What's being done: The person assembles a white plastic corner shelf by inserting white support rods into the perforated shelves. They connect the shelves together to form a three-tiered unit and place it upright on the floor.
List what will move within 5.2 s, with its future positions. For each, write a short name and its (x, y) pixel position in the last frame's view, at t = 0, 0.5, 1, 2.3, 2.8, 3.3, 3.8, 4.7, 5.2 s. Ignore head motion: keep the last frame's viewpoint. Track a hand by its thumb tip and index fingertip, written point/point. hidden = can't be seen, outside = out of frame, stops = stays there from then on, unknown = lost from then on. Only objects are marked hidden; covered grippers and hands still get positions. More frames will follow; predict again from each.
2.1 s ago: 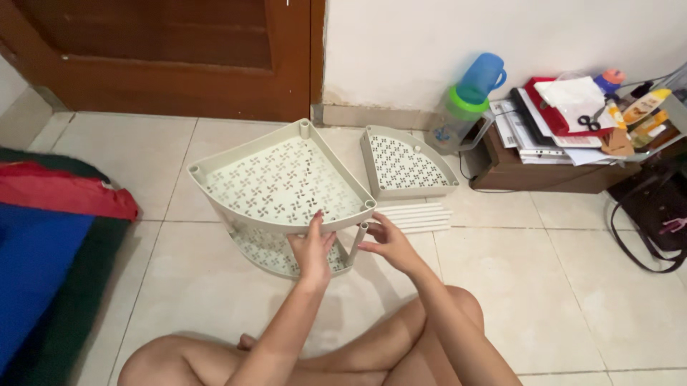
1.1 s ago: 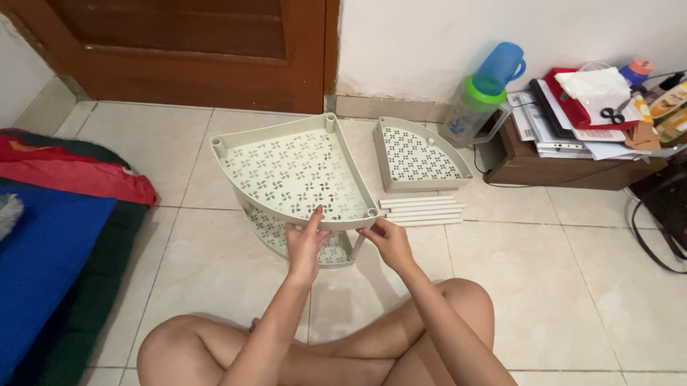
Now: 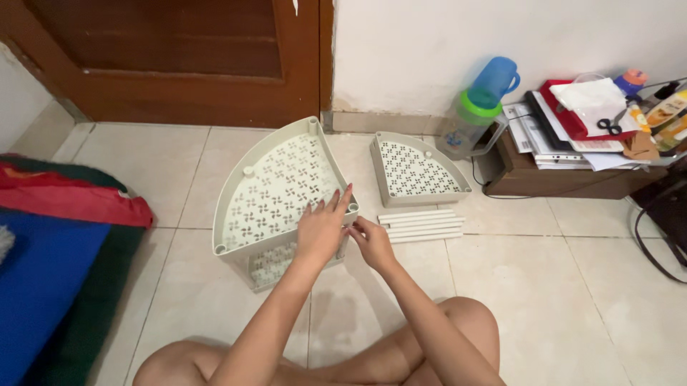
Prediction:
white corner shelf unit: (284, 209) (278, 210) (276, 206) (273, 202) (270, 225) (270, 225) (270, 225) (274, 231) (276, 228)
white support rod: hidden hidden hidden hidden (430, 217) (346, 128) (224, 159) (147, 168) (167, 166)
white support rod: hidden hidden hidden hidden (446, 225) (368, 143) (360, 199) (334, 209) (335, 203)
left hand: (347, 231)/(348, 185) (337, 236)/(344, 195) (334, 255)/(339, 210) (338, 258)/(333, 217) (384, 251)/(379, 203) (355, 153)/(349, 134) (256, 148)/(251, 128) (184, 151)/(174, 133) (196, 161)/(189, 138)
right hand: (350, 229)/(352, 225) (340, 237)/(342, 234) (367, 269)/(367, 259) (392, 226)/(386, 222) (420, 218)/(424, 204) (343, 144)/(341, 116) (365, 154)/(366, 149) (339, 178)/(349, 161) (341, 175)/(348, 164)

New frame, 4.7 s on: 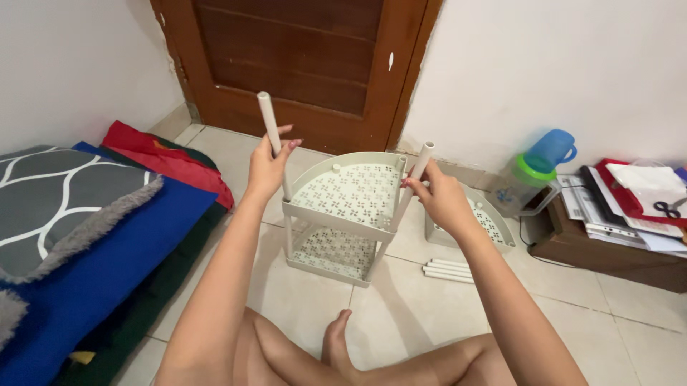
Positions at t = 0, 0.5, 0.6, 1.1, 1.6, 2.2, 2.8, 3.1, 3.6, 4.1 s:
white corner shelf unit: (341, 218) (342, 217) (342, 217) (342, 213) (342, 210) (363, 217) (373, 196) (357, 212) (357, 209) (356, 206)
white support rod: (275, 145) (285, 147) (283, 146) (282, 142) (284, 145) (305, 120) (353, 80) stops
white support rod: (411, 187) (410, 185) (411, 187) (413, 184) (412, 187) (360, 198) stops
white support rod: hidden hidden hidden hidden hidden (475, 264) (475, 264) (461, 256) (489, 206) (454, 185)
left hand: (294, 141)/(289, 128) (297, 152)/(295, 134) (297, 149)/(295, 134) (294, 146)/(293, 131) (289, 147)/(289, 135) (301, 136)/(297, 138) (369, 216)/(367, 194) (424, 232)/(417, 209) (404, 231)/(407, 219) (402, 234)/(405, 223)
right hand: (407, 180)/(416, 170) (408, 179)/(414, 174) (404, 180)/(415, 173) (400, 188)/(406, 179) (392, 198)/(399, 189) (444, 258)/(445, 252) (442, 269)/(440, 260) (455, 259)/(449, 249) (513, 199)/(519, 196) (458, 182)/(463, 169)

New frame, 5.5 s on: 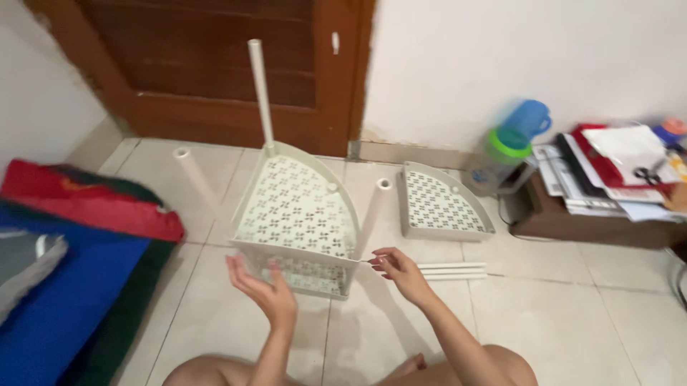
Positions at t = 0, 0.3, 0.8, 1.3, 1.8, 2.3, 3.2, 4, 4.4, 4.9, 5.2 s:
white corner shelf unit: (297, 225) (303, 213) (296, 221) (289, 224) (291, 218) (303, 224) (330, 235) (341, 248) (325, 236) stops
white perforated shelf tray: (440, 204) (440, 204) (440, 204) (440, 204) (452, 200) (467, 186) (424, 26) (382, 57) (353, 116) (345, 123) (341, 124)
left hand: (277, 262)/(241, 252) (242, 237)/(242, 226) (222, 230)/(214, 232) (302, 297)/(263, 275) (269, 259)/(249, 236) (256, 263)/(244, 241) (309, 260)/(265, 230) (336, 281)/(310, 250) (357, 274)/(337, 259) stops
right hand: (379, 258)/(375, 250) (361, 260)/(370, 232) (338, 280)/(355, 246) (382, 280)/(379, 278) (458, 222)/(450, 237) (477, 221)/(470, 222) (491, 58)/(497, 69) (465, 72)/(457, 73) (431, 128)/(432, 128) (419, 139)/(431, 141) (411, 144)/(420, 145)

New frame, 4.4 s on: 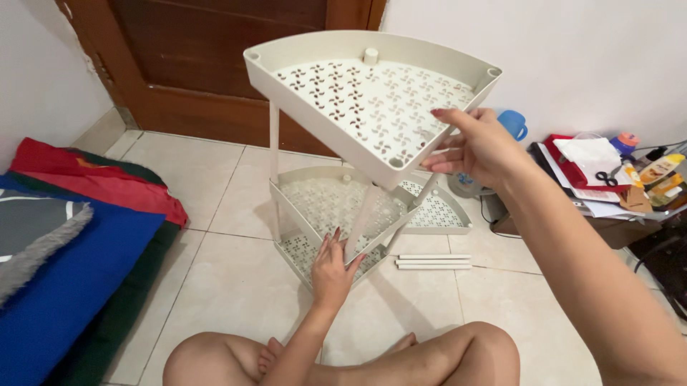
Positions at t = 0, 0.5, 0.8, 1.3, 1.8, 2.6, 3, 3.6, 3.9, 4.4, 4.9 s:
white corner shelf unit: (335, 220) (335, 221) (340, 219) (342, 221) (343, 216) (337, 222) (339, 223) (335, 232) (331, 236) (325, 241) (334, 236)
white perforated shelf tray: (374, 102) (366, 108) (361, 110) (375, 110) (380, 112) (378, 107) (376, 110) (375, 116) (354, 102) (358, 112) (357, 112)
white support rod: (274, 142) (274, 142) (274, 142) (274, 142) (274, 142) (274, 142) (274, 142) (273, 147) (263, 148) (255, 152) (267, 157)
left hand: (364, 256)/(346, 242) (365, 258)/(346, 245) (363, 257)/(345, 242) (369, 257)/(350, 243) (366, 267)/(349, 239) (361, 268)/(348, 246) (367, 273)/(351, 245) (249, 93)/(283, 98) (248, 108)/(279, 119) (247, 129)/(280, 136) (257, 130)/(279, 137)
right hand: (439, 112)/(436, 117) (427, 123)/(434, 129) (419, 129)/(423, 134) (436, 119)/(464, 131) (441, 123)/(462, 135) (439, 130)/(461, 139) (442, 132)/(459, 141) (476, 109)/(506, 110) (336, 166)/(359, 137) (340, 143)/(356, 141) (329, 146)/(350, 139)

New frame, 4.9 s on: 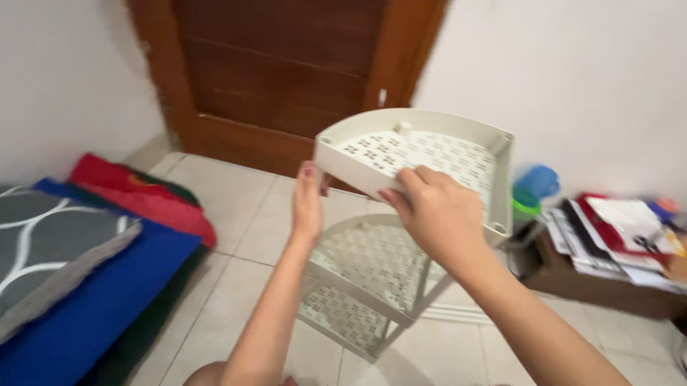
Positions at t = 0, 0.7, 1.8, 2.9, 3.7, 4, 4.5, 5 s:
white corner shelf unit: (370, 273) (373, 267) (379, 228) (364, 227) (358, 220) (357, 213) (354, 207) (376, 204)
white perforated shelf tray: (419, 166) (414, 166) (388, 125) (361, 132) (362, 127) (367, 118) (375, 108) (388, 111)
white support rod: (318, 193) (324, 212) (324, 212) (324, 212) (448, 185) (451, 176) (428, 191) (388, 199)
white support rod: (432, 297) (465, 272) (504, 166) stops
left hand: (309, 166)/(325, 173) (468, 276)/(453, 254) (399, 222)/(353, 174) (370, 216)/(337, 198) (451, 171)/(446, 164) (448, 173)/(450, 160) (434, 181)/(437, 186) (394, 186)/(394, 179)
right hand: (382, 191)/(402, 186) (477, 243)/(477, 220) (416, 203)/(422, 165) (459, 156)/(459, 124) (466, 155)/(462, 137) (459, 151)/(459, 135) (439, 156)/(445, 146) (465, 116)/(451, 105)

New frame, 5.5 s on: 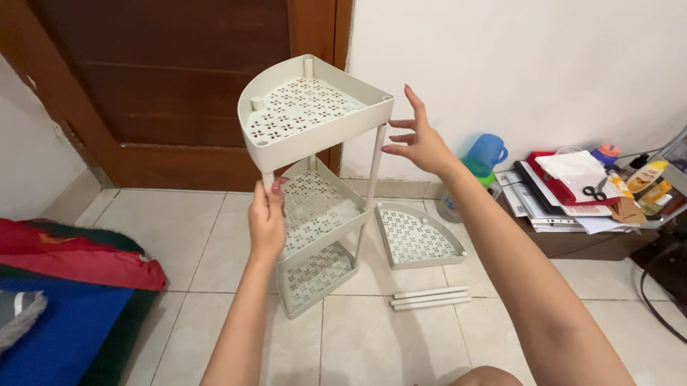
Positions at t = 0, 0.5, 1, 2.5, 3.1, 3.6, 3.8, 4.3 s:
white corner shelf unit: (317, 214) (313, 213) (314, 213) (314, 215) (310, 217) (307, 217) (309, 218) (310, 230)
white support rod: (272, 209) (268, 211) (256, 208) (253, 207) (254, 209) (250, 210) (255, 212) (248, 223)
left hand: (275, 183)/(285, 183) (270, 183)/(281, 182) (257, 180)/(268, 179) (251, 180)/(265, 180) (281, 173)/(230, 129) (260, 186)/(242, 140) (260, 185)/(247, 140) (253, 190)/(230, 132)
right hand: (384, 150)/(410, 87) (377, 140)/(389, 100) (378, 150)/(390, 111) (377, 161)/(389, 117) (380, 163)/(391, 120) (379, 163)/(387, 124) (378, 161)/(389, 118) (373, 176)/(385, 124)

